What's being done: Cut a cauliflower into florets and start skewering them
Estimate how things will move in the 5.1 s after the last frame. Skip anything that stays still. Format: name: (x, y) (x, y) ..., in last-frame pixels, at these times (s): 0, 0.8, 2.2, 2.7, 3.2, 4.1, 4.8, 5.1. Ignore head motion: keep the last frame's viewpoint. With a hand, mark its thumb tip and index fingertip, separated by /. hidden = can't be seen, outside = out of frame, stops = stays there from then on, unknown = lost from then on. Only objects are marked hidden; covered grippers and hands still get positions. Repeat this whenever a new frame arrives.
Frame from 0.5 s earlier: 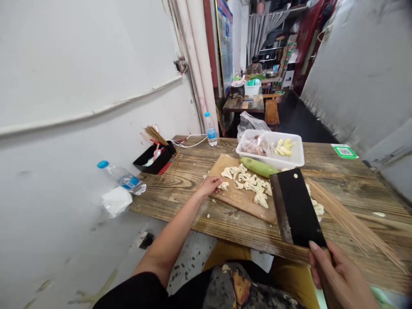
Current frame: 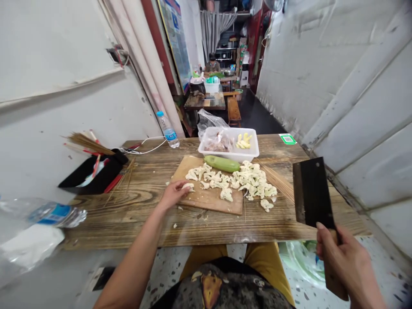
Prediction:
black-bladed cleaver with wooden handle: (285, 196) (307, 179) hidden (295, 178) stops
long-stemmed cauliflower floret: (188, 186) (193, 187) (193, 189) (207, 188) (210, 187) (214, 192) (216, 216) (220, 219)
thin bamboo skewer: hidden hidden hidden (233, 215) (235, 216) (233, 218) (232, 235) (234, 238)
left hand: (193, 187)/(191, 183) (196, 188)/(194, 182) (191, 186)/(191, 186) (204, 188)/(207, 183) (208, 186)/(210, 182) (210, 191)/(211, 185) (218, 215)/(219, 210) (223, 220)/(223, 212)

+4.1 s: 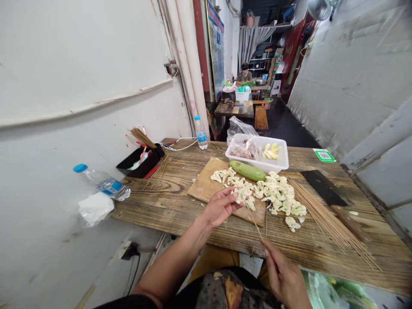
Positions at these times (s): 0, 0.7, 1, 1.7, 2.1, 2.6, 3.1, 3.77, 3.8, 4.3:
long-stemmed cauliflower floret: (241, 197) (242, 220) (246, 224) (260, 244) (268, 256) (273, 253) (265, 251) (264, 255) (265, 254) (272, 246)
small cauliflower floret: (250, 204) (250, 204) (250, 204) (250, 204) (250, 204) (250, 201) (237, 208) (224, 192) (222, 190) (211, 187)
thin bamboo skewer: (257, 227) (254, 244) (257, 248) (263, 249) (264, 242) (270, 236) (263, 237) (260, 240) (260, 239) (267, 232)
left hand: (239, 195)/(239, 189) (245, 220)/(244, 215) (249, 225)/(249, 219) (267, 249)/(265, 241) (270, 258)/(269, 244) (249, 204)/(250, 199) (238, 202)/(239, 203) (224, 193)/(228, 185) (222, 192)/(226, 184) (208, 190)/(211, 185)
right hand: (269, 256)/(261, 238) (269, 278)/(262, 256) (272, 283)/(264, 261) (273, 280)/(266, 263) (275, 273)/(269, 263) (278, 262)/(276, 269) (270, 260)/(267, 263) (270, 263)/(267, 266) (270, 263)/(267, 266) (280, 256)/(278, 255)

